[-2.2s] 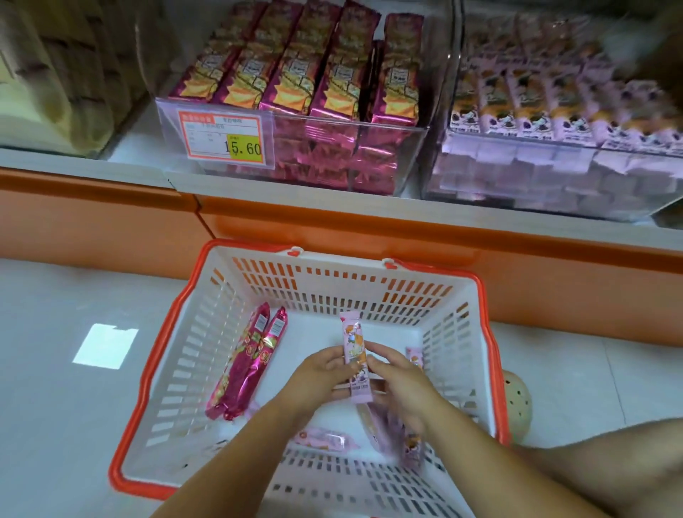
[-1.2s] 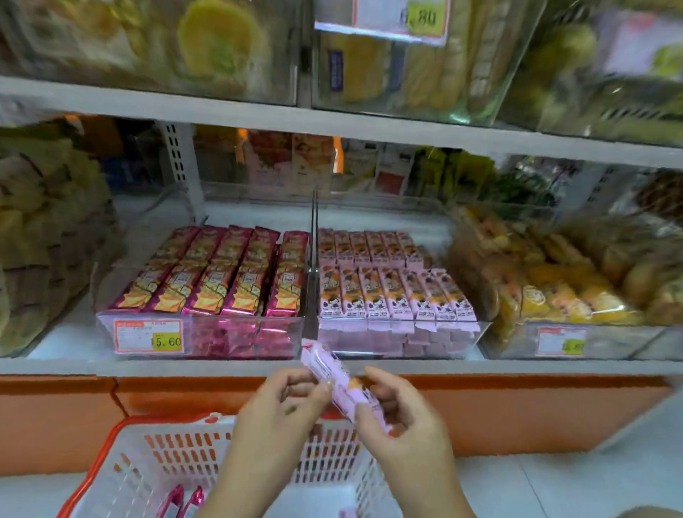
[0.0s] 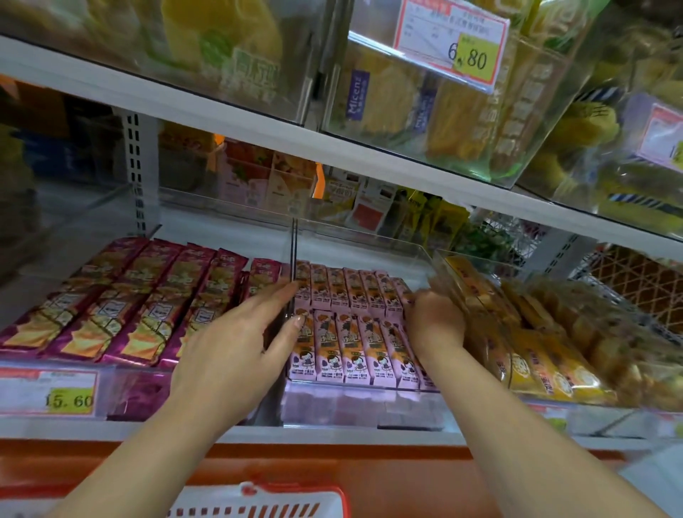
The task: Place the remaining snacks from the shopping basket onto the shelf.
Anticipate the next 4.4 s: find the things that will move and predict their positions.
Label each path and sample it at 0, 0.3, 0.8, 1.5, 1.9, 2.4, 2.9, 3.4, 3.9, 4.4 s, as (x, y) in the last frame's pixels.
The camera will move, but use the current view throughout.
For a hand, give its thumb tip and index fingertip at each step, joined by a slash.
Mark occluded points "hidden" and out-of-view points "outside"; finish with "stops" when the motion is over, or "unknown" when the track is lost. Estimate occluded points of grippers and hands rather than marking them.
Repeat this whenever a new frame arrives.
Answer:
small light pink snack bar: outside outside outside outside outside outside (336, 345) (306, 330) stops
left hand: (304, 313)/(303, 272) (305, 311)/(303, 272) outside outside outside outside (258, 355)/(263, 300) (283, 336)/(285, 285) outside outside
right hand: (422, 300)/(417, 307) (421, 309)/(409, 307) outside outside outside outside (349, 363)/(353, 340) (326, 333)/(310, 313) outside outside

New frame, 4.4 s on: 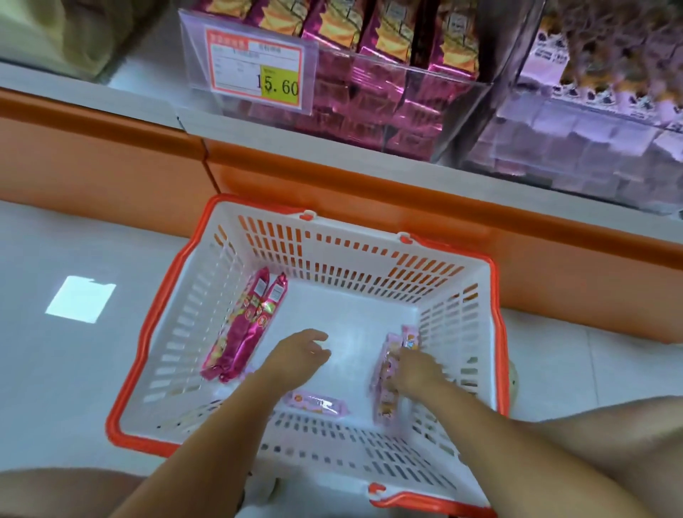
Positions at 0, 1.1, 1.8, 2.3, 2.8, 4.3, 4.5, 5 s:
small light pink snack bar: (388, 393) (500, 265) (601, 25) (591, 41) stops
small light pink snack bar: (382, 361) (382, 361) (382, 361) (382, 361) (369, 353) outside outside (634, 46)
left hand: (328, 349)/(328, 336) (454, 316)/(460, 269) (542, 21)/outside (324, 307)/(331, 287) (315, 358)/(317, 343) outside (578, 2)/outside (474, 120)/(498, 69)
right hand: (390, 374)/(392, 365) (481, 278)/(498, 229) (596, 6)/(583, 13) (411, 304)/(402, 295) (355, 357)/(357, 358) outside outside (643, 167)/(650, 137)

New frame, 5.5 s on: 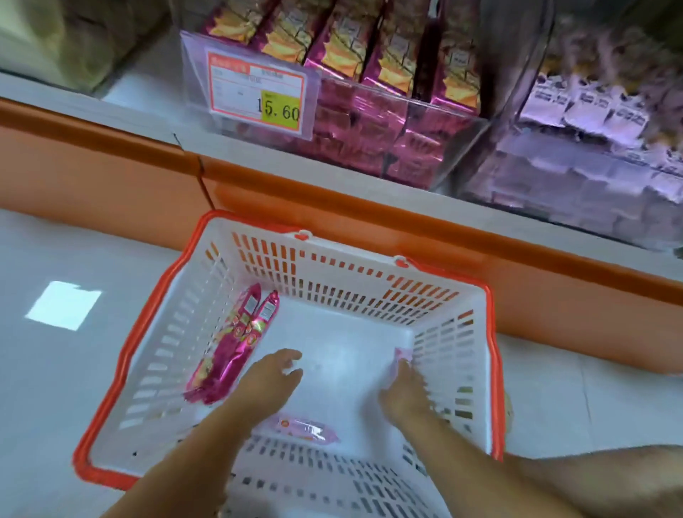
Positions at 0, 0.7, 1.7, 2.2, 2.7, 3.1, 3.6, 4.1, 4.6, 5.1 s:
small light pink snack bar: (402, 363) (345, 362) outside (670, 95) (661, 109) stops
small light pink snack bar: (305, 429) (305, 429) (305, 429) (305, 429) (305, 429) (305, 429) (311, 421) (345, 387) (379, 365) outside
left hand: (298, 368)/(301, 352) (323, 331)/(327, 336) (632, 58)/outside (567, 52)/outside (304, 359)/(313, 337) (282, 415)/(288, 393) (289, 399)/(294, 384) (322, 349)/(323, 336) (365, 310)/(366, 298) (600, 52)/outside
right hand: (389, 386)/(402, 358) (347, 393)/(348, 363) outside (652, 125)/(681, 88) (395, 348)/(382, 337) (328, 432)/(324, 409) (325, 420)/(323, 404) (360, 398)/(350, 388) (385, 400)/(388, 364) outside

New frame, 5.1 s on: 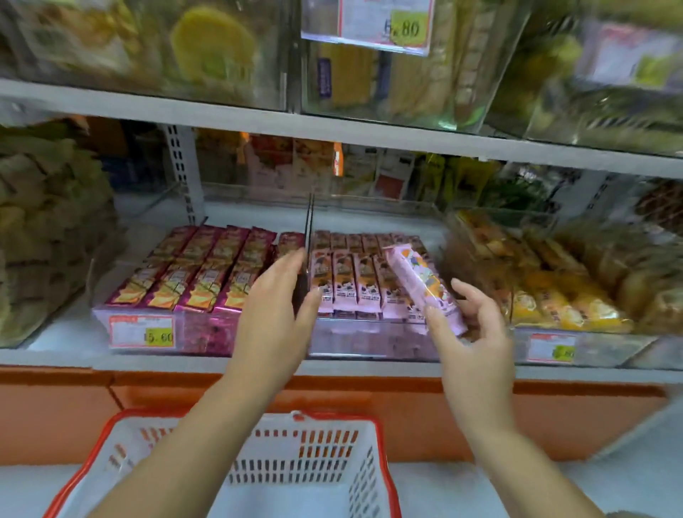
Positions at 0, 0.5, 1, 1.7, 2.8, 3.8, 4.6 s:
small light pink snack bar: (425, 286) (411, 281) hidden hidden (414, 288) stops
small light pink snack bar: outside outside outside outside outside (445, 267) hidden
left hand: (318, 284)/(304, 242) (293, 300)/(287, 253) outside outside (258, 505)/(262, 492) (317, 286)/(307, 246) outside
right hand: (431, 307)/(446, 283) (427, 302)/(427, 282) outside outside outside (454, 286)/(455, 271) outside

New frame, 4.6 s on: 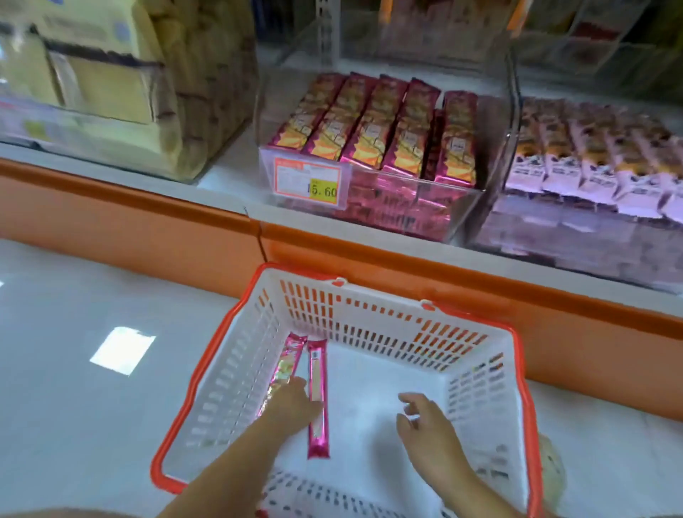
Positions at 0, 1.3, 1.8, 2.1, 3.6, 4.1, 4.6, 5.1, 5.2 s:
long magenta chip packet: (318, 397) (383, 411) (364, 405) (336, 352) (299, 98) stops
long magenta chip packet: (282, 374) (282, 374) (282, 374) (282, 374) (282, 374) (293, 393) (361, 399) (366, 396) (365, 389)
left hand: (320, 403)/(301, 389) (372, 438)/(386, 424) (363, 430)/(373, 403) (304, 302)/(310, 308) (281, 393)/(277, 384) (298, 420)/(279, 405) (360, 428)/(360, 421) (357, 433)/(361, 413) (355, 430)/(360, 409)
right hand: (399, 412)/(393, 397) (394, 381)/(392, 366) (364, 395)/(380, 350) (345, 329)/(353, 288) (378, 389)/(373, 387) (383, 409)/(377, 413) (360, 388)/(365, 380) (369, 386)/(375, 363) (367, 387)/(373, 358)

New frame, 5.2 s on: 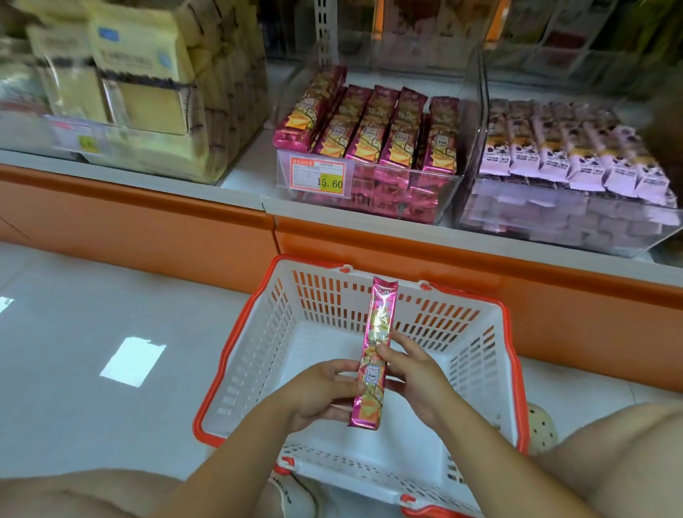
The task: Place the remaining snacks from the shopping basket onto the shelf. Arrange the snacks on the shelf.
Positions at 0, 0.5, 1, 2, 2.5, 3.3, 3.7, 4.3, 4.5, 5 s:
long magenta chip packet: (374, 354) (377, 205) (342, 111) stops
left hand: (366, 388)/(370, 373) (302, 201)/(300, 179) (289, 127)/(296, 109) (283, 126)/(289, 104) (321, 149)/(323, 118) (429, 150)/(441, 110) (545, 193)/(535, 156) (577, 184)/(561, 144) (565, 198)/(542, 167) (569, 188)/(545, 164)
right hand: (375, 352)/(380, 330) (371, 215)/(387, 167) (340, 95)/(353, 94) (327, 135)/(342, 105) (333, 172)/(348, 117) (489, 116)/(486, 80) (566, 174)/(601, 111) (615, 171)/(637, 119) (607, 180)/(631, 128) (596, 168)/(595, 125)

